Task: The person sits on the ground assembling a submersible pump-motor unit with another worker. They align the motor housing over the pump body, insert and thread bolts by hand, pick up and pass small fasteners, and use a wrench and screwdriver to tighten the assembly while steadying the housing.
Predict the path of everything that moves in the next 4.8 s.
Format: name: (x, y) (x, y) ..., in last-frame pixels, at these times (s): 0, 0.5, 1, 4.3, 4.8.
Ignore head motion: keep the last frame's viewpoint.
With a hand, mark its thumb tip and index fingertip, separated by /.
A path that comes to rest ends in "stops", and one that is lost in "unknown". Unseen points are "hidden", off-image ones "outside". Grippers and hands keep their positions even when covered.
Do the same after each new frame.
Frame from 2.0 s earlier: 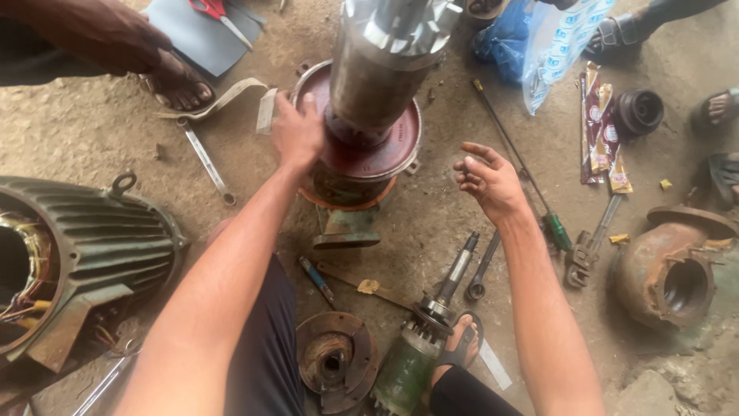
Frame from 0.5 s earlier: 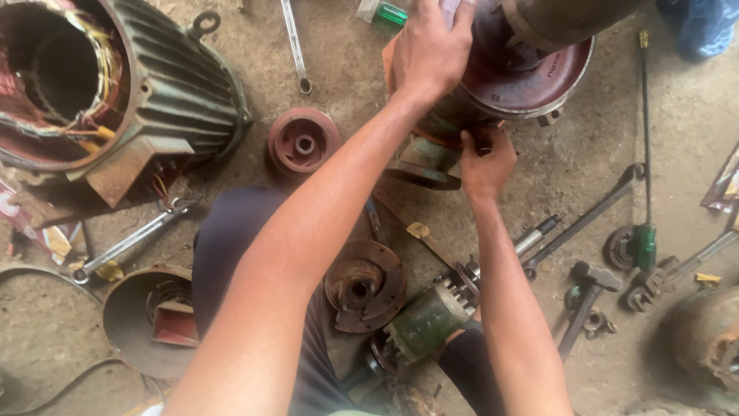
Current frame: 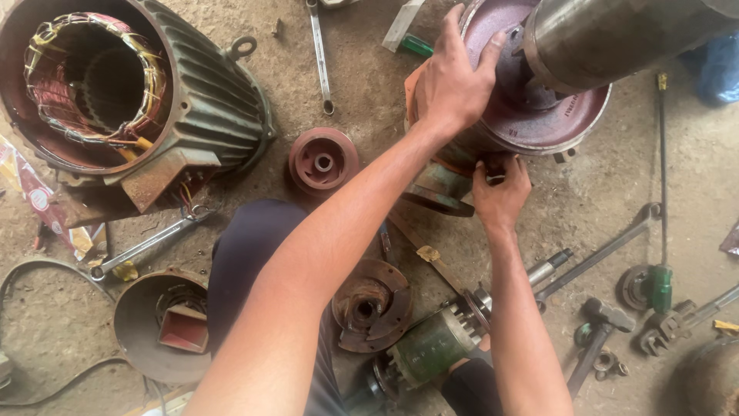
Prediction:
steel rotor with red end cover: (537, 72) (534, 81) (531, 90) (492, 123) (497, 120)
left hand: (500, 36)/(456, 3) (497, 39)/(452, 16) (493, 39)/(455, 29) (451, 68)/(434, 79) (459, 60)/(443, 71)
right hand: (481, 162)/(490, 162) (477, 161)/(496, 163) (481, 163)/(489, 156) (479, 159)/(493, 149) (476, 155)/(495, 147)

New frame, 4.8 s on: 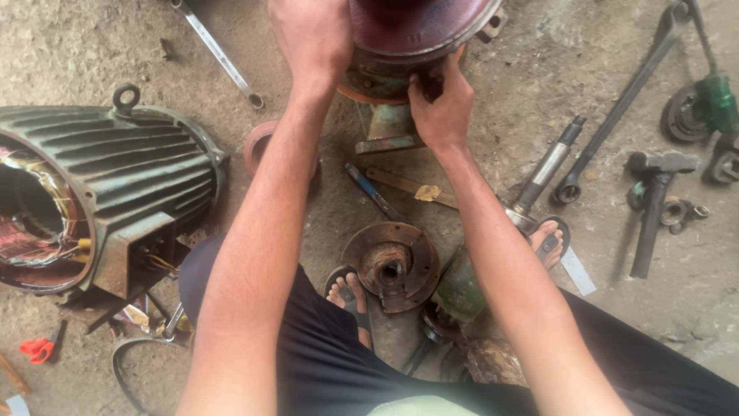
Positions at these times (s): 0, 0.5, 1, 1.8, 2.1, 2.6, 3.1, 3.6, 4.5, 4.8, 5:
steel rotor with red end cover: (413, 21) (412, 26) (417, 18) outside outside outside (405, 9) outside outside outside outside
right hand: (415, 73)/(431, 52) (415, 77)/(430, 66) (414, 78)/(431, 60) (415, 77)/(443, 54) (415, 75)/(430, 70) (441, 74)/(444, 60) (446, 73)/(454, 57) (432, 68)/(462, 43) (419, 77)/(441, 50) (424, 73)/(438, 59) (426, 69)/(442, 56)

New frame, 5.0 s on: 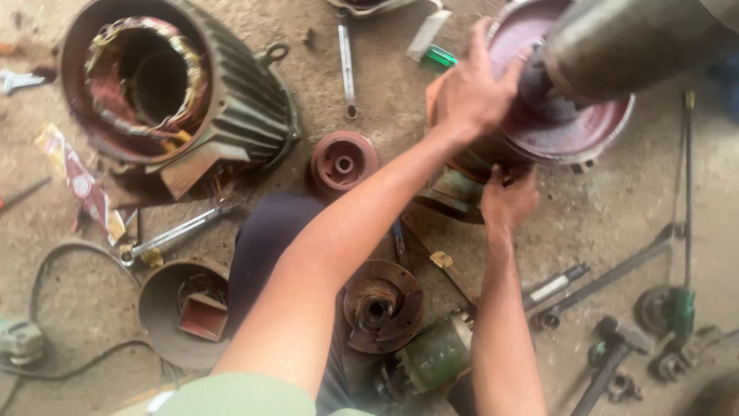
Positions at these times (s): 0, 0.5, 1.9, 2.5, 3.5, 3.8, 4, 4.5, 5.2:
steel rotor with red end cover: (554, 83) (555, 87) (525, 85) (523, 86) (514, 75) (482, 69) (481, 69) (490, 73) (532, 80)
small steel bolt: hidden hidden hidden hidden (534, 185) (535, 170) (534, 168) (532, 173) (537, 208)
left hand: (524, 52)/(481, 16) (523, 53)/(480, 17) (509, 49)/(471, 11) (508, 48)/(470, 11) (475, 50)/(451, 14) (435, 52)/(422, 30) (433, 55)/(422, 37) (443, 56)/(437, 29) (497, 51)/(463, 16)
right hand: (497, 166)/(513, 164) (497, 171)/(511, 167) (491, 167)/(512, 161) (493, 163)/(551, 157) (533, 176)/(533, 178) (534, 161)/(533, 163) (532, 159)/(530, 160) (531, 163)/(531, 163) (532, 198)/(531, 197)

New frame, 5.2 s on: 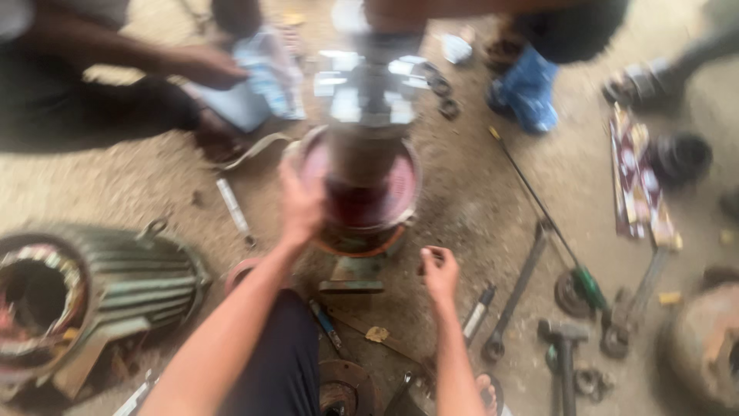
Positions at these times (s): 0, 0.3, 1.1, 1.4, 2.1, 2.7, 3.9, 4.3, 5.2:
steel rotor with red end cover: (360, 171) (352, 173) (347, 167) (347, 168) (348, 159) (352, 186) (352, 186) (352, 186) (345, 194)
small steel bolt: (434, 254) (468, 232) (594, 224) (563, 234) (476, 205) (392, 177) hidden hidden hidden
handful of steel nuts: hidden hidden hidden hidden (219, 189) (227, 189) (287, 229) hidden hidden
left hand: (318, 166)/(288, 151) (336, 171)/(305, 154) (348, 166)/(315, 146) (348, 168)/(315, 147) (330, 164)/(307, 152) (225, 172)/(246, 155) (240, 186)/(328, 178) (261, 181)/(296, 192) (297, 173)/(298, 193)
right hand: (425, 248)/(426, 247) (459, 230)/(462, 227) (584, 221)/(596, 220) (550, 233)/(560, 227) (266, 191)/(261, 171) (393, 175)/(392, 160) (307, 230)/(288, 204) (452, 229)/(460, 220) (399, 202)/(389, 194)

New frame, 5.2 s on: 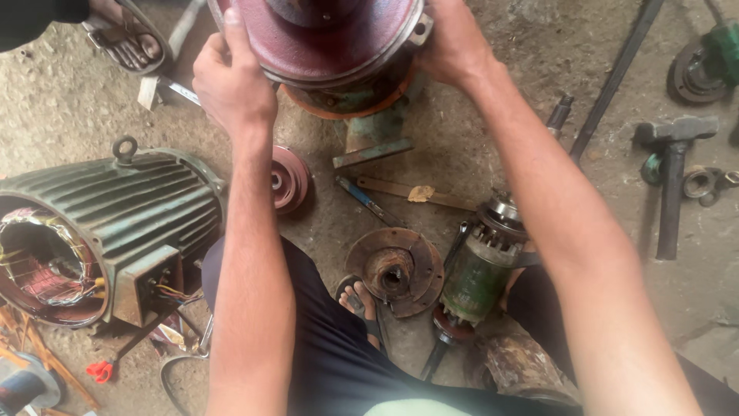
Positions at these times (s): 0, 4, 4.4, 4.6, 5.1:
steel rotor with red end cover: (321, 25) (331, 45) (364, 13) outside outside
small sledge hammer: (673, 171) (673, 171) (670, 159) (670, 157) (678, 129)
left hand: (229, 13)/(254, 48) (230, 15)/(249, 47) (250, 24)/(255, 36) (243, 8)/(242, 23) (258, 0)/(261, 14)
right hand: (404, 9)/(388, 1) (552, 30)/(564, 34) (631, 158)/(719, 164) (636, 171)/(735, 178) (656, 141)/(716, 138)

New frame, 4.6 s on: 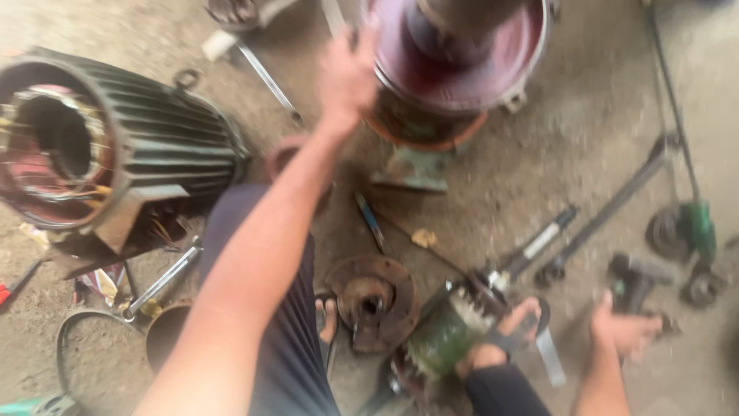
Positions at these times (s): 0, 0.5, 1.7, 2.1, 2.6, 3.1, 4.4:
steel rotor with red end cover: (456, 37) (463, 20) (490, 30) (446, 40) (431, 55) (433, 47) (439, 53)
small sledge hammer: (633, 289) (648, 266) (217, 61) hidden hidden hidden hidden
left hand: (367, 21)/(351, 30) (388, 20)/(374, 32) (386, 27)/(385, 44) (370, 20)/(359, 24) (358, 25)/(364, 59) (360, 27)/(363, 64) (360, 27)/(360, 66)
right hand: (602, 292)/(675, 326) (631, 270)/(674, 285) (314, 48)/outside (508, 105)/(533, 74) (485, 108)/(506, 75) (482, 111)/(504, 75) (478, 103)/(484, 77)

